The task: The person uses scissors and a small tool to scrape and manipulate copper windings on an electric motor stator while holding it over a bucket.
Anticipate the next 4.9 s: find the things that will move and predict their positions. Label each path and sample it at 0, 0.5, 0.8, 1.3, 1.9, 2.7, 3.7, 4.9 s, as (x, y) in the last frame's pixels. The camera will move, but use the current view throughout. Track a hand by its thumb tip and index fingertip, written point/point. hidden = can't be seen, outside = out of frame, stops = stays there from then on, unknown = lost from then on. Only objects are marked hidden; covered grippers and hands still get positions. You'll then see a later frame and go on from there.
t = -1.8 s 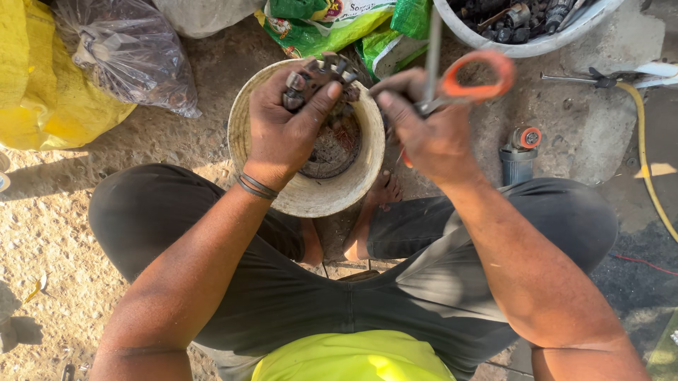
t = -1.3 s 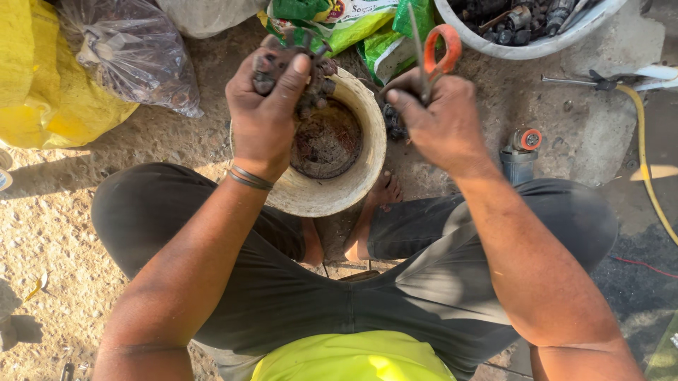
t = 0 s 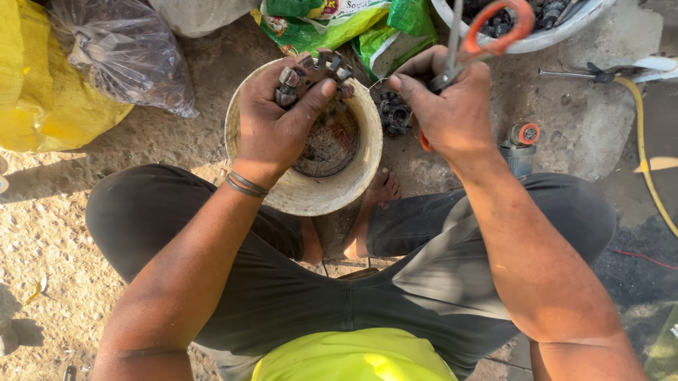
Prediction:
motor stator with copper windings: (316, 81) (323, 92) (302, 83) (310, 85) (322, 90) (315, 88) (309, 78) (318, 85)
orange-handled scissors: (447, 76) (461, 71) (438, 77) (412, 101) (431, 91) (406, 103) (438, 84) (401, 106)
left hand: (331, 88)/(326, 72) (338, 101)/(328, 88) (313, 76)/(314, 74) (314, 80)/(319, 79) (335, 92)/(330, 80) (320, 81)/(320, 73) (326, 78)/(317, 57) (336, 88)/(324, 68)
right hand: (393, 75)/(398, 78) (408, 72)/(417, 78) (395, 83)/(401, 91) (367, 109)/(369, 81) (381, 90)/(387, 93) (361, 104)/(362, 101) (393, 81)/(396, 91) (371, 100)/(369, 99)

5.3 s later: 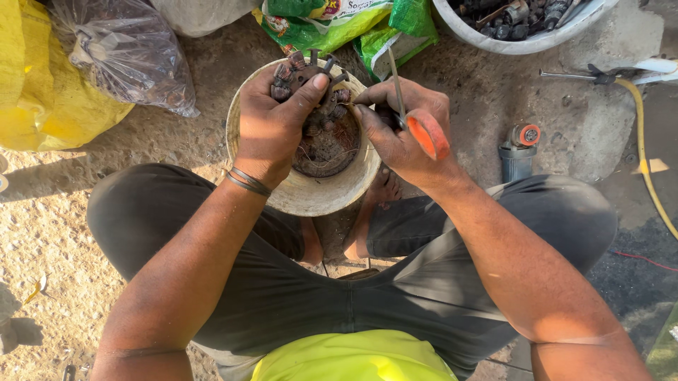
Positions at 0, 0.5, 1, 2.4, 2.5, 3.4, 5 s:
motor stator with copper windings: (311, 88) (314, 89) (314, 88) (336, 90) (321, 80) (318, 88) (300, 75)
orange-handled scissors: (408, 116) (406, 113) (438, 107) (422, 125) (401, 150) (404, 122) (397, 135)
left hand: (322, 80)/(321, 71) (324, 80)/(322, 70) (326, 81)/(322, 68) (345, 90)/(337, 85) (334, 79)/(329, 88) (331, 84)/(324, 70) (305, 71)/(302, 56)
right hand: (361, 112)/(361, 104) (361, 107)/(366, 103) (397, 100)/(388, 93) (358, 121)/(375, 113) (343, 132)/(363, 119) (362, 118)/(363, 110) (347, 134)/(351, 129)

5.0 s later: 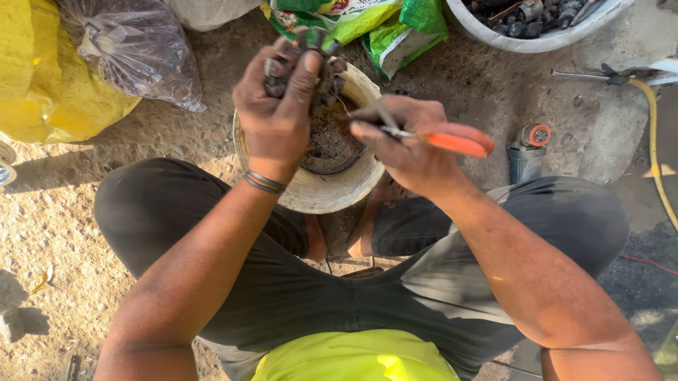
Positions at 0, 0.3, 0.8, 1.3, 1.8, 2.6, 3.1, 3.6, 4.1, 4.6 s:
motor stator with copper windings: (305, 69) (314, 72) (321, 81) (539, 233) (573, 285) (511, 233) (357, 138) (288, 103) (304, 117) (296, 109)
orange-handled scissors: (403, 132) (420, 115) (434, 105) (597, 307) (627, 333) (556, 273) (425, 146) (411, 130) (395, 139) (386, 155)
left hand: (310, 65)/(307, 50) (311, 66)/(311, 42) (319, 73)/(324, 60) (547, 242)/(559, 228) (589, 305)/(577, 287) (541, 235)/(536, 219) (360, 114)/(364, 115) (281, 89)/(296, 80) (301, 92)/(316, 101) (304, 99)/(305, 99)
right hand: (352, 130)/(355, 125) (379, 110)/(373, 112) (390, 87)/(388, 77) (533, 217)/(550, 207) (584, 305)/(587, 312) (570, 268)/(563, 267) (392, 133)/(392, 128) (378, 117)/(377, 110) (356, 125)/(352, 116) (348, 125)/(353, 126)

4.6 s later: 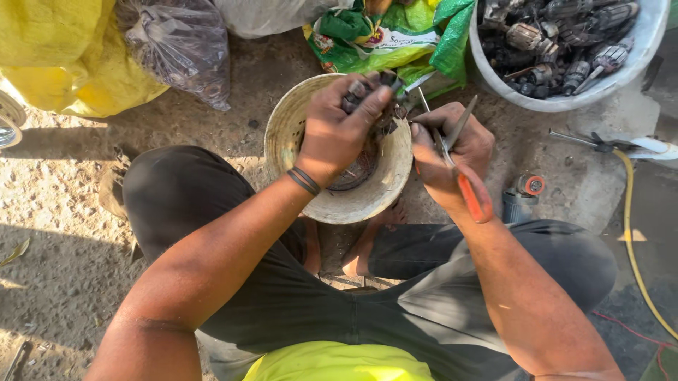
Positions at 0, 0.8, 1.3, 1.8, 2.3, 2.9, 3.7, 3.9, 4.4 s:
motor stator with copper windings: (374, 102) (374, 101) (348, 79) (373, 96) (366, 95) (365, 85) (341, 86) (368, 93) (352, 61)
orange-handled scissors: (447, 155) (484, 127) (528, 123) (430, 150) (446, 139) (447, 164) (461, 126) (474, 126) (501, 133)
left hand: (387, 93)/(381, 95) (375, 83)/(380, 85) (356, 62)/(358, 66) (383, 91)/(376, 82) (367, 75)/(373, 78) (383, 82)/(369, 80) (366, 67)/(369, 72) (357, 65)/(359, 63) (365, 56)/(347, 49)
right hand: (417, 124)/(422, 125) (453, 108)/(455, 112) (502, 90)/(490, 79) (403, 127)/(400, 117) (412, 119)/(411, 118) (419, 128)/(417, 127) (439, 107)/(440, 100) (431, 106)/(433, 100) (453, 107)/(455, 107)

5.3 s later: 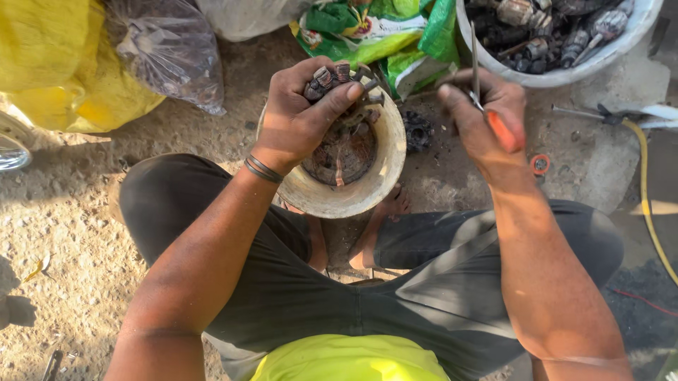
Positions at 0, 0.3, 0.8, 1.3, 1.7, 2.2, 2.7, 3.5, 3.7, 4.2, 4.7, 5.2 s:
motor stator with copper windings: (344, 93) (357, 101) (357, 96) (368, 102) (365, 100) (361, 96) (352, 95) (337, 90) (345, 92) (354, 102) stops
orange-handled scissors: (479, 104) (493, 118) (438, 133) (442, 121) (440, 129) (443, 129) (453, 128) (410, 139) (419, 128) (419, 141) (423, 135) (448, 125)
left hand: (360, 91)/(356, 82) (376, 103)/(368, 86) (367, 87)/(364, 76) (380, 103)/(379, 80) (371, 96)/(369, 83) (363, 89)/(366, 75) (363, 81)/(356, 83) (352, 80)/(345, 80) (357, 83)/(353, 83) (369, 94)/(364, 88) (353, 78)/(355, 82) (368, 92)/(364, 84)
right hand: (440, 89)/(443, 81) (477, 70)/(481, 55) (394, 123)/(402, 98) (408, 110)/(403, 104) (401, 119)/(399, 111) (402, 115)/(396, 109) (417, 106)/(416, 104) (384, 130)/(385, 119) (382, 125)/(383, 113) (386, 121)/(391, 118) (387, 125)/(390, 130) (411, 107)/(414, 113)

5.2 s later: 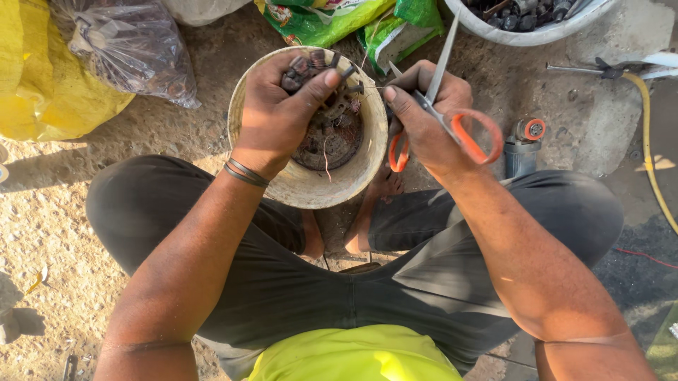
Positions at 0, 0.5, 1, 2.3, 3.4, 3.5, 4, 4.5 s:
motor stator with copper windings: (323, 88) (302, 69) (321, 82) (318, 80) (295, 75) (309, 78) (323, 85) (306, 78)
orange-handled scissors: (429, 106) (413, 122) (396, 115) (412, 100) (431, 92) (434, 86) (419, 101) (439, 112)
left hand: (336, 78)/(332, 69) (298, 45)/(302, 50) (326, 67)/(326, 66) (321, 64)/(324, 66) (296, 47)/(300, 58) (311, 57)/(315, 65) (333, 71)/(329, 70) (310, 56)/(310, 64)
right hand: (387, 89)/(391, 96) (376, 117)/(381, 117) (361, 111)/(356, 109) (380, 97)/(372, 85) (402, 81)/(403, 82) (407, 67)/(405, 56) (378, 94)/(381, 96) (392, 108)/(397, 112)

